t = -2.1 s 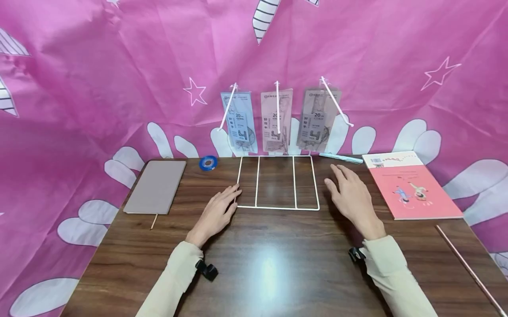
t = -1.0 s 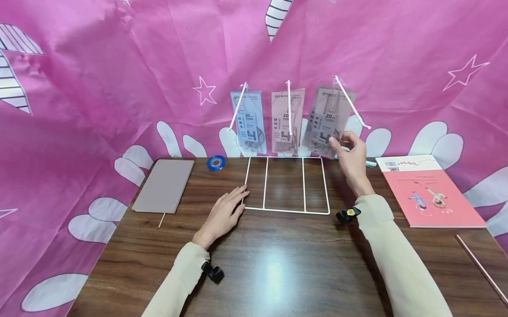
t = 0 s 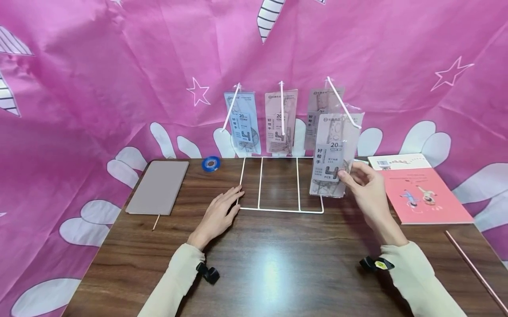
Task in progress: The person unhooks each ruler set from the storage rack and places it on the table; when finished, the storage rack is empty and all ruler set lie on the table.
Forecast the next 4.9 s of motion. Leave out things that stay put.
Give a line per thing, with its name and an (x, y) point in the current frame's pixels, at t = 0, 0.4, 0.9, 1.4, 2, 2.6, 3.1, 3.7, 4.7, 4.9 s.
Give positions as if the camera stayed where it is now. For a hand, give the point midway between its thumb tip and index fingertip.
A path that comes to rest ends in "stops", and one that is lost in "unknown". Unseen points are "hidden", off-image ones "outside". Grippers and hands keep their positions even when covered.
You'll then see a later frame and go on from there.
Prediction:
gray ruler set packet: (336, 155) (340, 164) (345, 169) (348, 172) (354, 175) (368, 172) (386, 167) (374, 185) (378, 198) (378, 198)
right hand: (347, 170) (352, 180) (356, 184) (360, 190) (362, 190) (373, 188) (391, 182) (386, 191) (391, 201) (391, 201)

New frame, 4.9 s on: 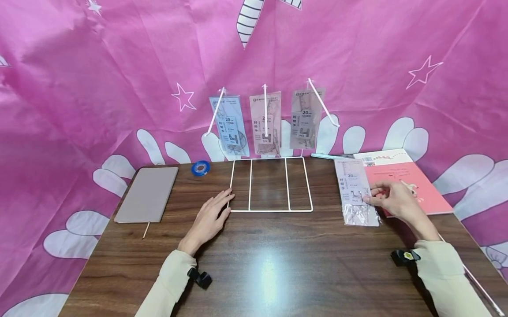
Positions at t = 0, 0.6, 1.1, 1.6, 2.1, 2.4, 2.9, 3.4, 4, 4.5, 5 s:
gray ruler set packet: (306, 119) (306, 119) (306, 119) (306, 119) (306, 119) (306, 119) (306, 119) (305, 118) (305, 122) (310, 128) (314, 135)
right hand: (375, 196) (372, 196) (373, 195) (371, 192) (358, 184) (342, 174) (324, 154) (312, 141) (314, 136) (321, 144) (327, 151)

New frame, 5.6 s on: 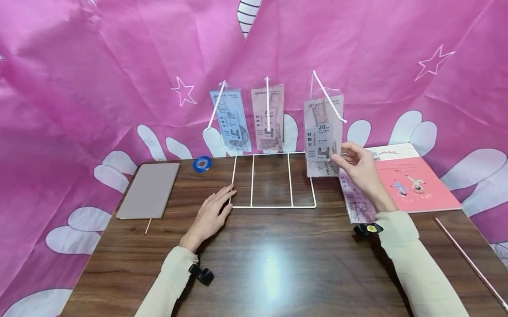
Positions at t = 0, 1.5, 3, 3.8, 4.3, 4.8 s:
gray ruler set packet: (323, 137) (332, 155) (342, 168) (360, 172) (344, 175) (336, 180)
right hand: (339, 153) (349, 173) (359, 187) (372, 187) (364, 190) (353, 189)

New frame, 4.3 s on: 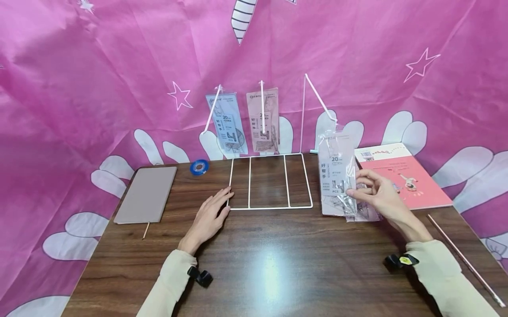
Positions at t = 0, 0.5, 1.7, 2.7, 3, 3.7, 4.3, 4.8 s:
gray ruler set packet: (337, 174) (328, 178) (311, 187) stops
pink ruler set packet: (264, 120) (264, 120) (264, 120) (262, 121) (262, 123) (265, 135) (266, 144) (266, 148)
right hand: (358, 188) (348, 188) (325, 171) (276, 132) (276, 130) (283, 138) (285, 148) (286, 153)

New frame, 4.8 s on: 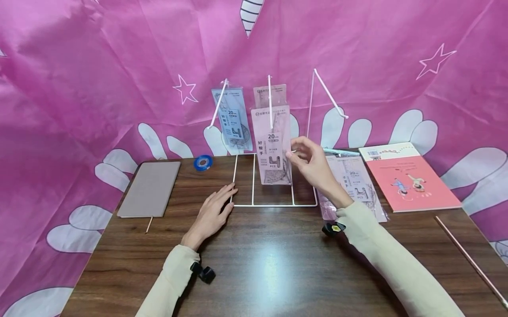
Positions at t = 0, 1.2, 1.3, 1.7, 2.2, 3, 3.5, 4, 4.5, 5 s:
pink ruler set packet: (272, 145) (275, 167) (275, 168) (275, 171) (274, 174) (256, 221) (263, 238) stops
pink ruler set packet: (270, 96) (270, 96) (270, 96) (270, 96) (270, 96) (270, 96) (270, 96) (270, 96) (270, 96) (263, 114)
right hand: (292, 151) (296, 172) (297, 174) (298, 178) (298, 181) (270, 214) (267, 226) (268, 227) (265, 204) (286, 139)

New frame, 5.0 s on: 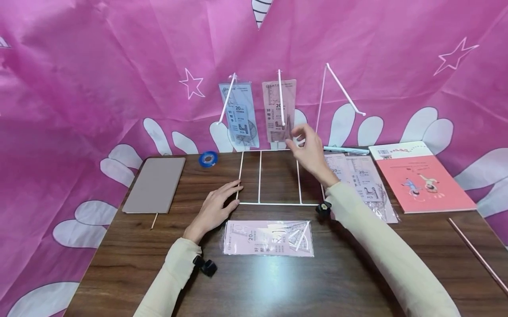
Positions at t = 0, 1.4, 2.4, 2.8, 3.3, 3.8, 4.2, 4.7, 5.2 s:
pink ruler set packet: (279, 111) (280, 124) (284, 143) (289, 151) (293, 160) (298, 166) (300, 168) (315, 169) (334, 189)
right hand: (295, 136) (296, 126) (299, 144) (302, 152) (305, 159) (306, 165) (307, 168) (318, 168) (336, 183)

